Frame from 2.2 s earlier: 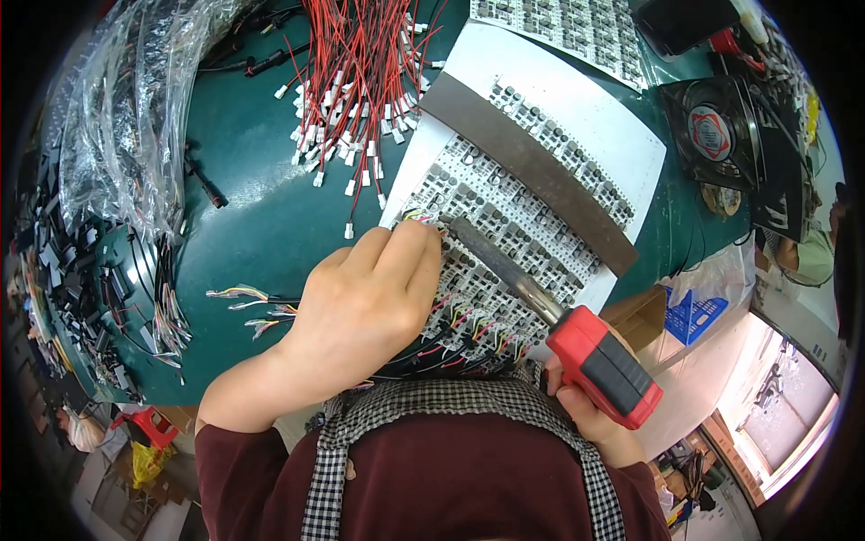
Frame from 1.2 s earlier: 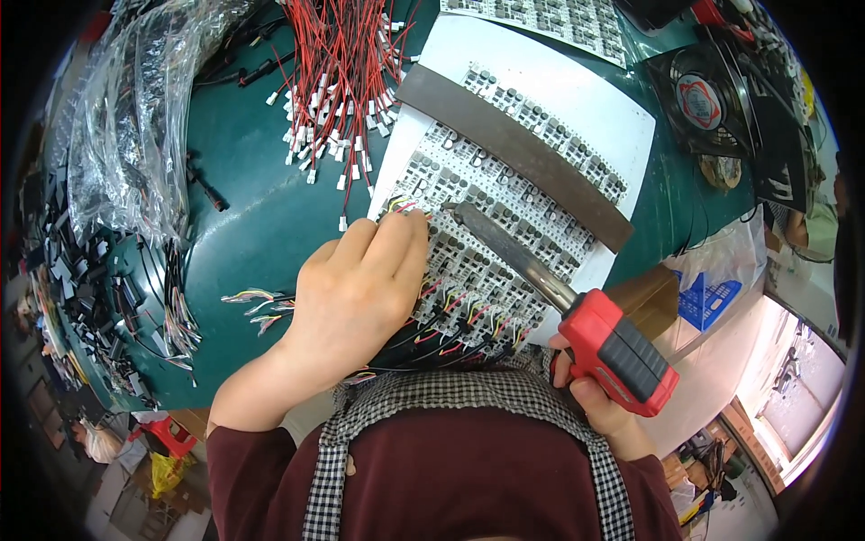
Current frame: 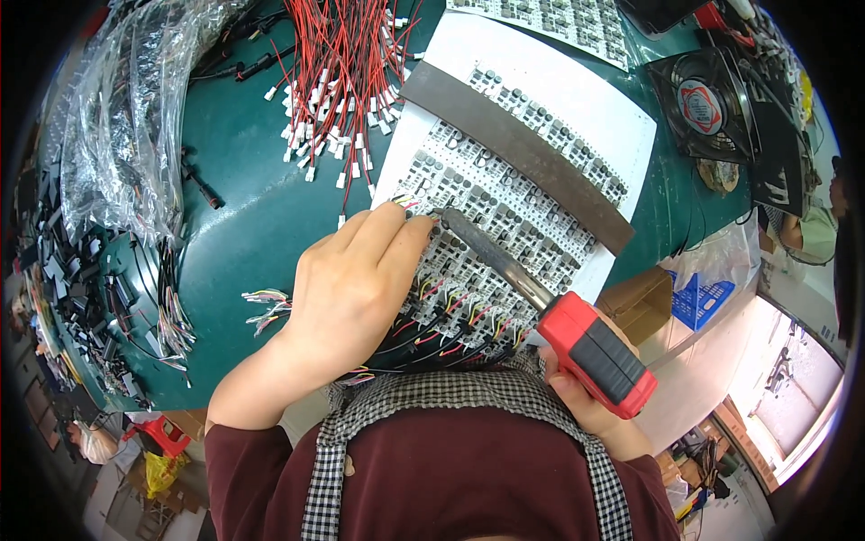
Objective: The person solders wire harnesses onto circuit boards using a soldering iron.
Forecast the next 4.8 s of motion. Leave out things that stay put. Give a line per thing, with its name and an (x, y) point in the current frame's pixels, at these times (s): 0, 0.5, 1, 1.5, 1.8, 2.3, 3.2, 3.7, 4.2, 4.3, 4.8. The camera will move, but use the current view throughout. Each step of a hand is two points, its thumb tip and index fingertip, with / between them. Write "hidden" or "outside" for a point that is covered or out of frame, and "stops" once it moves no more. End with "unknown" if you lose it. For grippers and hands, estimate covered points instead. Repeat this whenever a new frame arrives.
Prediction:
red soldering gun: (569, 322) (585, 322) (580, 325) (584, 329) (568, 334) (586, 336) (606, 336) (592, 324) (579, 318) stops
black cable with multicolored leads: (284, 300) (284, 299) (287, 301) (291, 303) (292, 302) (293, 303) (294, 306) (300, 307) stops
left hand: (408, 246)/(421, 223) (403, 260)/(420, 225) (401, 262)/(423, 222) (407, 264)/(423, 225) (410, 263)/(423, 227) (407, 268)/(434, 220) (408, 263)/(423, 230) (426, 228)/(421, 227) stops
right hand: (532, 376)/(564, 310) (539, 385)/(565, 319) (538, 386)/(562, 325) (538, 390)/(561, 330) (536, 385)/(564, 323) (539, 392)/(571, 322) (552, 389)/(584, 326) (549, 379)/(556, 340) (542, 380)/(562, 313) (540, 378)/(558, 312) (537, 372)/(549, 334)

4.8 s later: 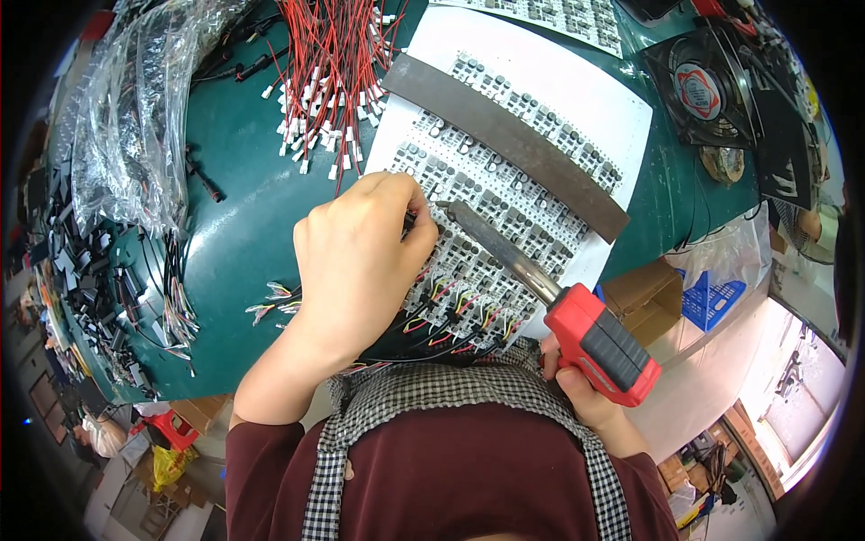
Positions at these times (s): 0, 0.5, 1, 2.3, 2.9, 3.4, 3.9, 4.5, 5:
red soldering gun: (576, 314) (604, 308) (661, 332) (658, 361) (640, 314) (609, 287) (617, 291) (625, 283) (692, 286)
black cable with multicolored leads: (293, 293) (294, 294) (317, 266) hidden (338, 295) stops
black cable with multicolored leads: hidden hidden hidden hidden (502, 387) (473, 373) (472, 376) (469, 385) (460, 401)
right hand: (534, 367)/(546, 327) (556, 376)/(565, 314) (632, 379)/(623, 328) (590, 398)/(609, 351) (553, 389)/(584, 343) (529, 371)/(557, 329) (536, 369)/(564, 333) (525, 360)/(633, 279) (591, 340)/(625, 323)

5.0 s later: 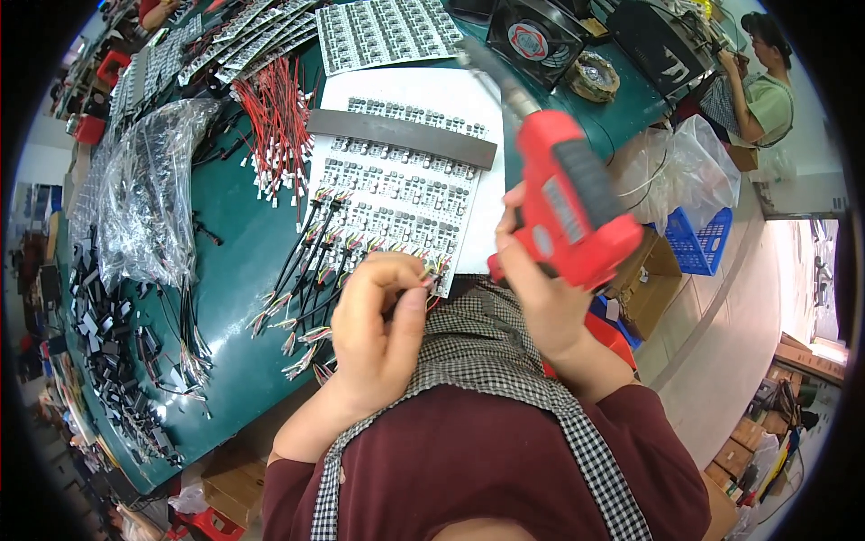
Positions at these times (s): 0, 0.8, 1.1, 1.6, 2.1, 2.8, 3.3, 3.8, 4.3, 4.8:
red soldering gun: (549, 146) (480, 169) (488, 167) (538, 185) (542, 232) (542, 254) (523, 252) (532, 253) (559, 253) (554, 263)
black cable with multicolored leads: (391, 306) (421, 281) (424, 284) (265, 273) (280, 267) (278, 263) (278, 262) (278, 261) (277, 261) (277, 270)
left hand: (417, 287)/(413, 279) (420, 274)/(424, 269) (420, 289)/(423, 287) (345, 237)/(346, 208) (358, 235)/(359, 212) (357, 240)/(360, 210) (355, 244)/(363, 207) (355, 243)/(363, 208) (357, 237)/(358, 212) (356, 243)/(364, 207)
right hand: (497, 235)/(511, 203) (448, 275)/(505, 159) (450, 277)/(463, 227) (526, 254)/(512, 221) (518, 297)/(514, 254) (522, 314)/(514, 277) (512, 311)/(510, 244) (515, 316)/(514, 250) (531, 323)/(521, 271) (531, 325)/(519, 292)

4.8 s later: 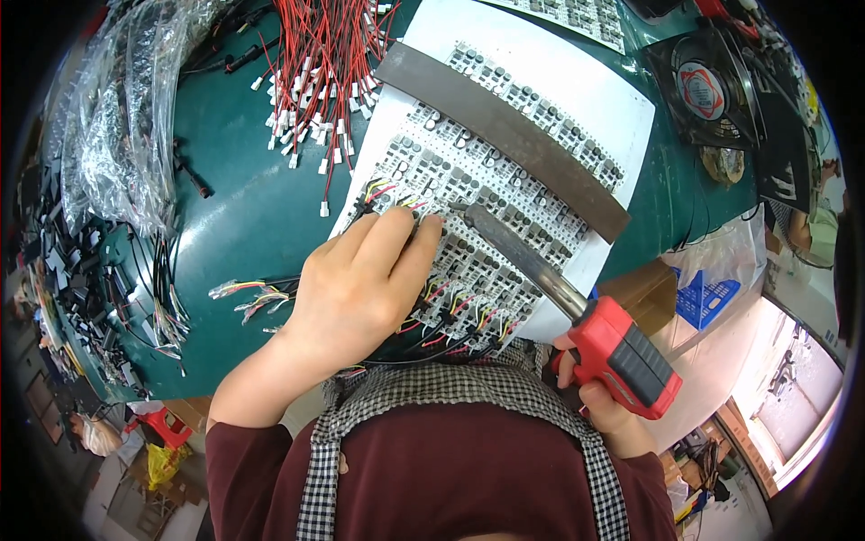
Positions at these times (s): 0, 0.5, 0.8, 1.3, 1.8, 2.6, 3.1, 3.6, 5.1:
red soldering gun: (601, 329) (590, 326) (582, 331) (584, 329) (606, 334) (594, 338) (574, 339) (596, 347) (583, 330)
black cable with multicolored leads: (289, 281) (290, 270) (291, 272) (291, 270) (287, 265) (290, 294) (299, 292) stops
left hand: (405, 259)/(430, 218) (406, 256)/(426, 222) (410, 256)/(427, 220) (407, 256)/(424, 220) (407, 254)/(428, 220) (409, 263)/(429, 229) (422, 257)/(441, 222) (421, 259)/(442, 222) (434, 228)/(427, 225)
right hand: (553, 377)/(558, 345) (548, 382)/(554, 343) (543, 383)/(573, 311) (542, 383)/(571, 312) (554, 378)/(570, 330) (545, 388)/(575, 322) (535, 383)/(578, 310) (545, 395)/(580, 326) (542, 382)/(569, 320)

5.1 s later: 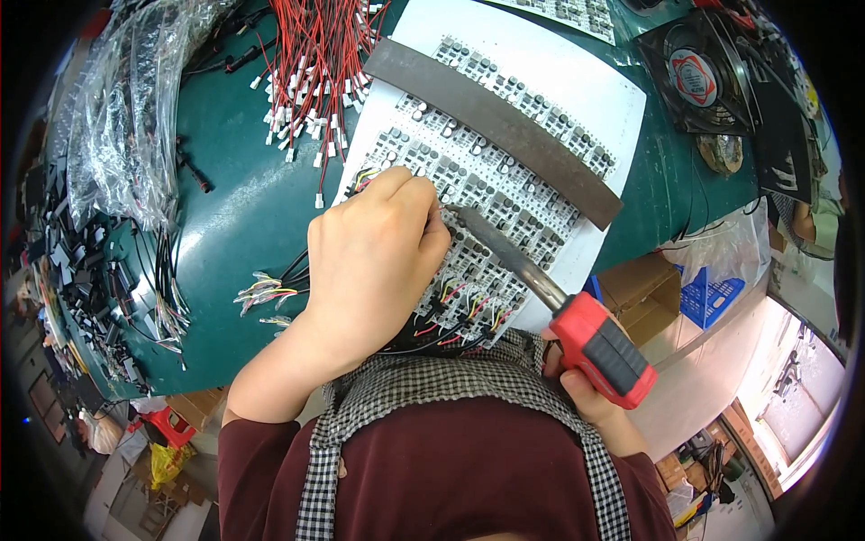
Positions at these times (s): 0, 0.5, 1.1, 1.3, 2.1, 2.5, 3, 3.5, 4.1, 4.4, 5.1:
red soldering gun: (580, 322) (577, 319) (633, 337) (644, 336) (635, 350) (632, 349) (656, 351) (622, 259) (620, 257) (599, 253) (613, 253)
black cable with multicolored leads: (300, 283) (299, 284) (311, 273) (329, 257) (330, 265) stops
black cable with multicolored leads: hidden hidden hidden hidden (165, 234) (182, 245) (55, 307) (496, 359) (466, 353) (499, 346) (491, 347)
left hand: (425, 217)/(418, 214) (425, 218)/(418, 214) (433, 207)/(422, 206) (433, 207)/(426, 211) (164, 254)/(162, 242) (191, 267)/(181, 256) (62, 315)/(60, 281) (493, 366)/(512, 380) (508, 344)/(502, 329) (491, 345)/(487, 343) (485, 336)/(491, 333)
right hand: (539, 375)/(565, 312) (537, 373)/(563, 308) (602, 393)/(590, 327) (612, 387)/(606, 328) (608, 391)/(600, 337) (603, 394)/(597, 335) (617, 394)/(624, 335) (519, 356)/(614, 253) (525, 350)/(562, 303) (515, 355)/(544, 307) (507, 347)/(603, 242)

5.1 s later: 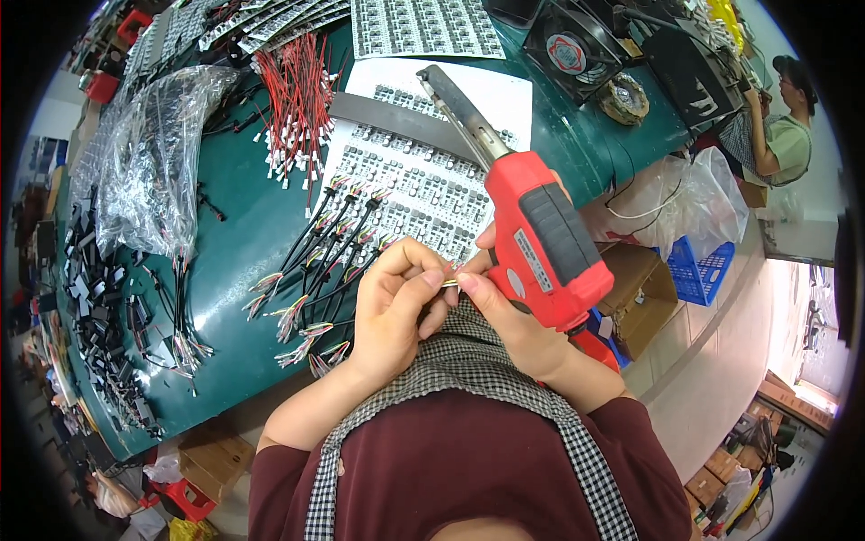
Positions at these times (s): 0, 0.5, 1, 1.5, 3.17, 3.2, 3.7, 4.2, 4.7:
red soldering gun: (520, 185) (518, 181) (511, 178) (582, 210) (566, 287) (566, 287) (584, 279) (585, 289) (581, 289)
black cable with multicolored leads: (445, 284) (444, 287) (448, 274) (297, 257) hidden hidden (305, 288) stops
left hand: (434, 269)/(440, 269) (457, 286)/(450, 285) (446, 279)/(442, 277) (380, 225)/(387, 205) unknown
right hand: (461, 286)/(515, 185) (469, 282)/(524, 177) (464, 276)/(520, 170) (550, 278)/(537, 241) (540, 343)/(543, 275) (539, 343)/(542, 274) (549, 323)/(540, 284) (546, 347)/(560, 280) (548, 349)/(556, 283)

